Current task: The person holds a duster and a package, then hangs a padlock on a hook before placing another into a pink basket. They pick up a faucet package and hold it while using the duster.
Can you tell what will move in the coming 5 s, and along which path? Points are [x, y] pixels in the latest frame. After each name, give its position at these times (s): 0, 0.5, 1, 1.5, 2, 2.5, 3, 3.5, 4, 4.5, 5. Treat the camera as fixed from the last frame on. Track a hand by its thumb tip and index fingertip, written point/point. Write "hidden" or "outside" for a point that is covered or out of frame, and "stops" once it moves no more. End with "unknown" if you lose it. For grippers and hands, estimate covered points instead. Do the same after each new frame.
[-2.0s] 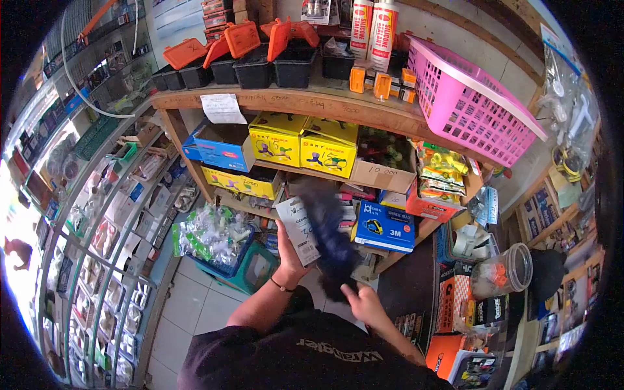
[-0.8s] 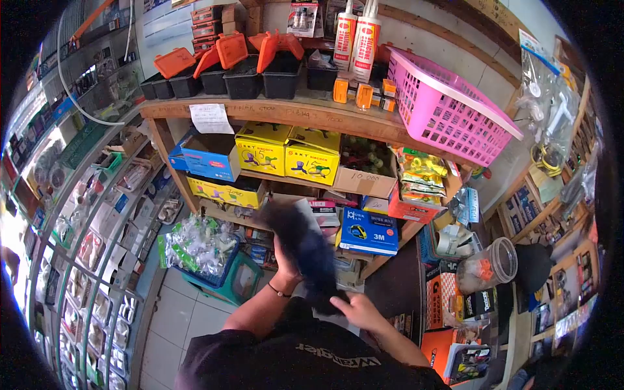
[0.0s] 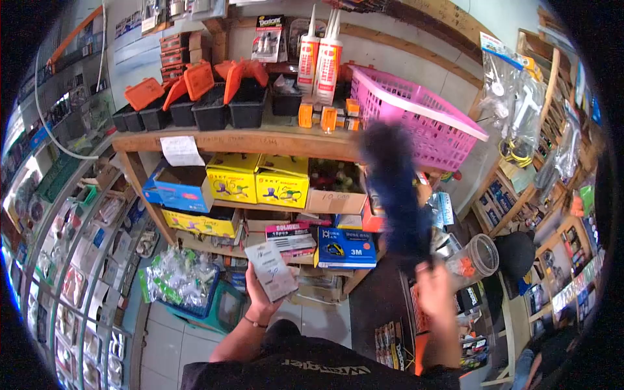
dark feather duster with pink handle: [398, 195] [427, 80] [423, 104] stops
orange carded padlock package: [272, 270] [244, 304] [231, 307] [158, 233] [109, 138] [132, 75] [116, 72] [112, 21] [109, 6] [112, 8] [134, 13]
left hand: [248, 263]/[275, 250] [218, 299]/[251, 286] [208, 301]/[243, 290] [180, 244]/[171, 229] [110, 128]/[117, 119] [134, 53]/[144, 54] [128, 45]/[132, 52] [102, 3]/outside outside outside outside/[137, 7]
right hand: [421, 265]/[422, 261] [456, 96]/[454, 93] [430, 75]/[431, 72] [160, 281]/[170, 244] [134, 158]/[141, 143] [154, 98]/[160, 85] [135, 89]/[141, 76] [120, 25]/[129, 14] [104, 7]/[112, 3] [105, 3]/[111, 4] [133, 15]/[140, 12]

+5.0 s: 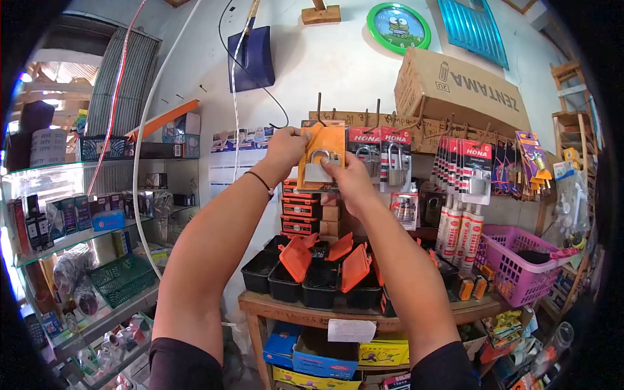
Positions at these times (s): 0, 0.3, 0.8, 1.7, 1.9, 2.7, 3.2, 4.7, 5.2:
dark feather duster with pink handle: [536, 257] [536, 257] [536, 257] [536, 257] [536, 257] [522, 259] [519, 262] [519, 262] [514, 264]
orange carded padlock package: hidden hidden hidden hidden hidden [516, 283] [510, 289] [535, 236] [555, 221]
left hand: [309, 131]/[307, 143] [314, 152]/[304, 145] [303, 178]/[296, 173] [534, 299]/[531, 299] [545, 265]/[540, 268] [510, 259]/[510, 256] [498, 263]/[495, 262] [529, 246]/[521, 247] [548, 229]/[542, 227]
right hand: [324, 159]/[324, 156] [328, 162]/[330, 170] [336, 218]/[344, 235] [558, 317]/[558, 314] [571, 278]/[570, 276] [537, 250]/[537, 248] [508, 287]/[506, 284] [535, 230]/[532, 232] [544, 264]/[544, 256]

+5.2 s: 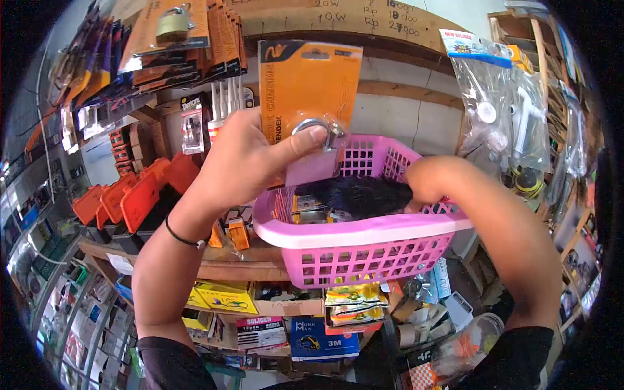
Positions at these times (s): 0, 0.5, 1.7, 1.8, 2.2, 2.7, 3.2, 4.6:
dark feather duster with pink handle: [369, 197] [390, 137] outside [186, 383] [204, 385] [207, 378] [183, 353] [200, 372]
orange carded padlock package: [308, 109] [220, 315] [132, 366] [132, 378] [153, 382] [158, 374] [126, 352] hidden
left hand: [319, 138]/[315, 131] [215, 337]/[228, 301] [123, 370]/[140, 363] [125, 372]/[138, 365] [141, 374]/[158, 364] [148, 371]/[160, 360] [117, 341]/[133, 332] [150, 358]/[166, 349]
right hand: [415, 213]/[423, 196] [467, 179]/[462, 160] outside outside outside outside outside outside

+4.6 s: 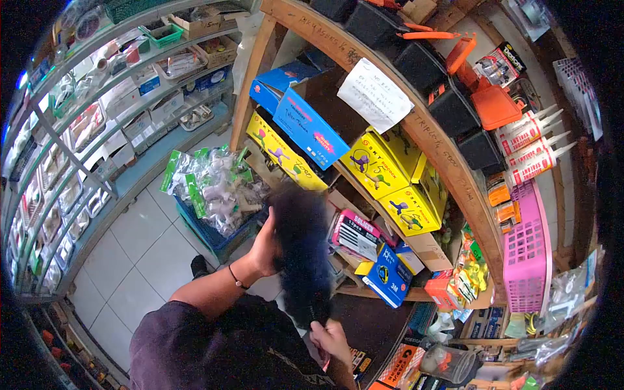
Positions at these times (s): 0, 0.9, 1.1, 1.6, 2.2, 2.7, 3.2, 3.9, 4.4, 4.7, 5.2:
dark feather duster with pink handle: [304, 255] [300, 257] [278, 264] [315, 272] [324, 258] [333, 258] [330, 252] [296, 252] [294, 264] [323, 262] [327, 275]
orange carded padlock package: hidden hidden [294, 224] [298, 227] [307, 235] [315, 236] [314, 228] [326, 202] [344, 237] [330, 234] [342, 261]
left hand: [284, 225]/[312, 221] [262, 207]/[302, 209] [267, 210]/[307, 217] [279, 212]/[297, 217] [296, 212]/[329, 218] [298, 211]/[334, 216] [299, 201]/[333, 207] [299, 196]/[330, 200] [327, 214]/[353, 223] [332, 220]/[358, 231] [345, 244]/[372, 254]
right hand: [315, 322]/[317, 334] [314, 323]/[318, 337] [313, 323]/[317, 336] [321, 315]/[320, 325] [320, 318]/[319, 329] [327, 325]/[323, 334] [330, 315]/[328, 324] [323, 312]/[324, 320] [323, 323]/[323, 336] [329, 327]/[326, 337] [332, 343]/[329, 353]

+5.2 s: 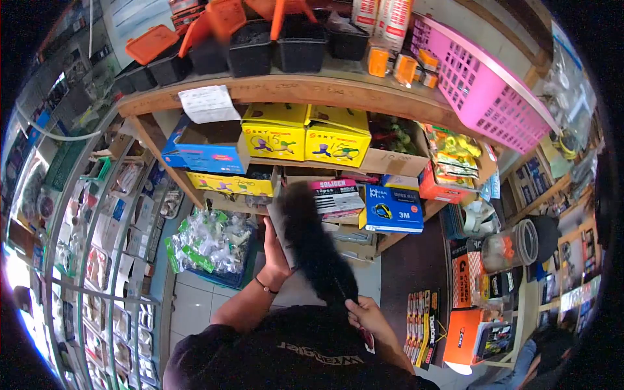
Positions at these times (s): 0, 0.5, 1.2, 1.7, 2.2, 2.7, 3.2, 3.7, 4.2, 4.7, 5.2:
dark feather duster with pink handle: [315, 249] [358, 199] [347, 194] stops
orange carded padlock package: [278, 232] [282, 271] [256, 219] [178, 49] hidden hidden hidden hidden hidden hidden hidden
left hand: [267, 218]/[304, 209] [253, 269]/[281, 250] [258, 228]/[249, 217] [91, 94]/[101, 67] unknown
right hand: [345, 306]/[351, 316] [389, 226]/[396, 226] [275, 260]/[269, 232] [140, 67]/[155, 44] unknown

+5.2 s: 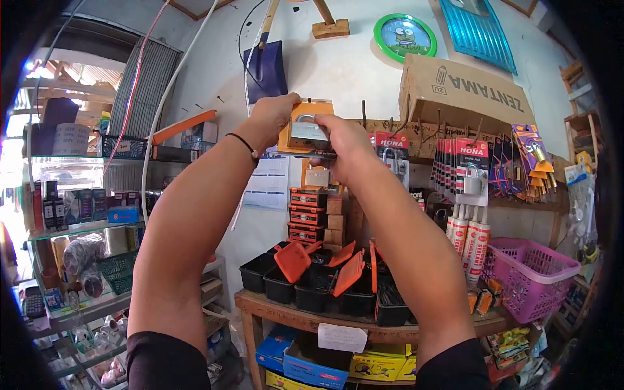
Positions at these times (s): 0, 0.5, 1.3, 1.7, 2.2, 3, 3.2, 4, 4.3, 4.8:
orange carded padlock package: [308, 128] [313, 158] [321, 159] [321, 159] hidden hidden hidden hidden hidden hidden
small yellow carded package: hidden hidden hidden hidden hidden [503, 290] [502, 299] [509, 298] [513, 294] [545, 241]
left hand: [298, 99]/[301, 108] [300, 135]/[290, 147] [271, 266]/[269, 254] outside [519, 336]/[517, 335] [532, 253]/[533, 257] [534, 254]/[534, 258] [534, 253]/[534, 258] [534, 252]/[533, 259] [537, 246]/[531, 253]
right hand: [319, 115]/[308, 125] [320, 152]/[319, 156] [334, 197]/[334, 213] outside [570, 299]/[570, 299] [507, 285]/[499, 282] [501, 297]/[488, 292] [507, 301]/[499, 302] [510, 299]/[503, 298] [550, 258]/[545, 241]

